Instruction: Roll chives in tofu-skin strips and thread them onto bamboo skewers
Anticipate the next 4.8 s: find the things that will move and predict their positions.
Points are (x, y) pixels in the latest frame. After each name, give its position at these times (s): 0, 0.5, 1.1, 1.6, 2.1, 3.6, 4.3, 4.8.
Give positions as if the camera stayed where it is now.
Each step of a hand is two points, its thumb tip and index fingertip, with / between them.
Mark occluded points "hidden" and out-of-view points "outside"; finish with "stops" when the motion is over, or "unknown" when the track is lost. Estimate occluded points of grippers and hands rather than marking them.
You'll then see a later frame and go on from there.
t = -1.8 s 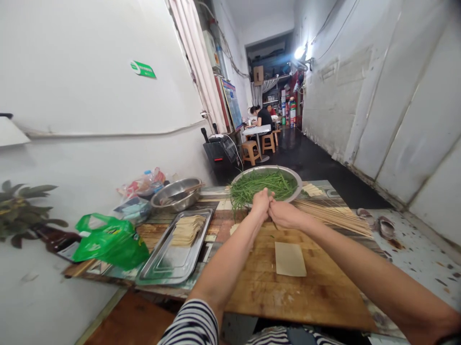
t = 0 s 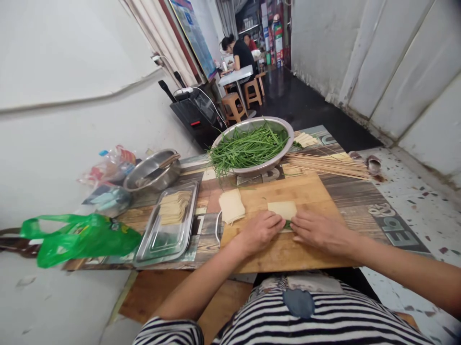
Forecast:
left hand: (283, 230)/(286, 225) (283, 226)/(282, 227) (285, 230)/(284, 224) (284, 223)/(285, 225) (283, 221)/(284, 219) (282, 219)/(280, 224) (281, 217)/(279, 221) (278, 222)/(282, 216)
right hand: (294, 234)/(289, 230) (294, 233)/(289, 231) (290, 219)/(296, 229) (291, 219)/(289, 219) (285, 223)/(287, 224) (285, 220)/(284, 220) (284, 217)/(286, 221) (281, 214)/(289, 221)

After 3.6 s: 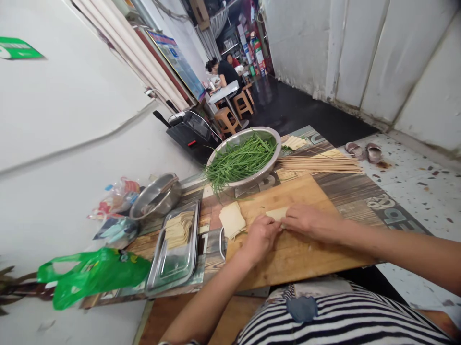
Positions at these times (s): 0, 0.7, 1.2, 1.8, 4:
tofu-skin sheet: (278, 215) (277, 214) (276, 215) (279, 215) (283, 206)
left hand: (283, 226)/(282, 231) (281, 224)/(280, 228) (280, 229)/(282, 222) (279, 224)/(280, 218) (281, 209)/(280, 211)

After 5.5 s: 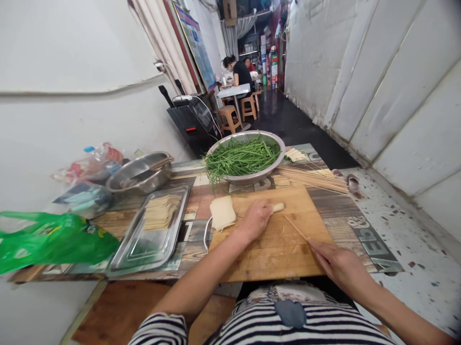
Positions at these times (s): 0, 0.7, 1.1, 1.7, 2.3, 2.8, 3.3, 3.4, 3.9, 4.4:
tofu-skin sheet: (276, 208) (276, 208) (276, 208) (280, 205) (288, 194) (286, 197) stops
bamboo skewer: (303, 236) (302, 234) (295, 229) (291, 212) (300, 197) hidden hidden hidden hidden hidden
left hand: (274, 210)/(272, 216) (273, 210)/(273, 215) (273, 210)/(273, 216) (277, 207)/(276, 210) (286, 202)/(288, 193) (286, 214)/(285, 202) (220, 223)/(226, 222) (216, 226)/(221, 222) (216, 229)/(220, 221) (217, 236)/(221, 227)
right hand: (317, 251)/(304, 241) (313, 246)/(303, 239) (303, 235)/(294, 229) (297, 214)/(294, 215) (303, 201)/(302, 201) unknown

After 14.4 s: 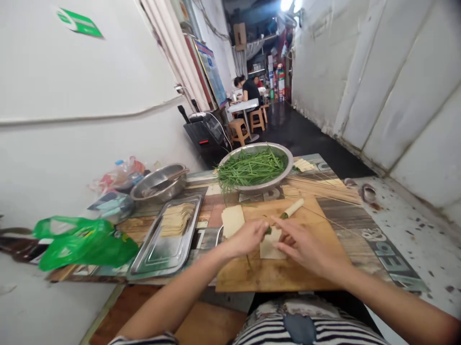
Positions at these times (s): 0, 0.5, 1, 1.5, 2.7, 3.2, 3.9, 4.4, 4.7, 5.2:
tofu-skin sheet: (271, 246) (271, 246) (271, 246) (271, 246) (269, 232) (269, 233) (267, 233) (268, 229) (270, 229) (272, 230)
small bunch of chives: (268, 230) (281, 254) (272, 235) (271, 246) (271, 247) (272, 248) (273, 247) (270, 243) hidden hidden
left hand: (277, 231)/(272, 240) (282, 247)/(285, 240) (271, 237)/(273, 240) (266, 251)/(274, 249) (269, 251)/(271, 248) (270, 251)/(271, 250) (271, 250)/(272, 250) (267, 251)/(276, 246) (267, 250)/(273, 242) (270, 246)/(272, 248)
right hand: (277, 245)/(266, 226) (270, 261)/(266, 260) (276, 239)/(271, 235) (283, 255)/(272, 251) (277, 260)/(277, 254) (283, 260)/(275, 250) (277, 252)/(279, 255) (275, 244)/(275, 251) stops

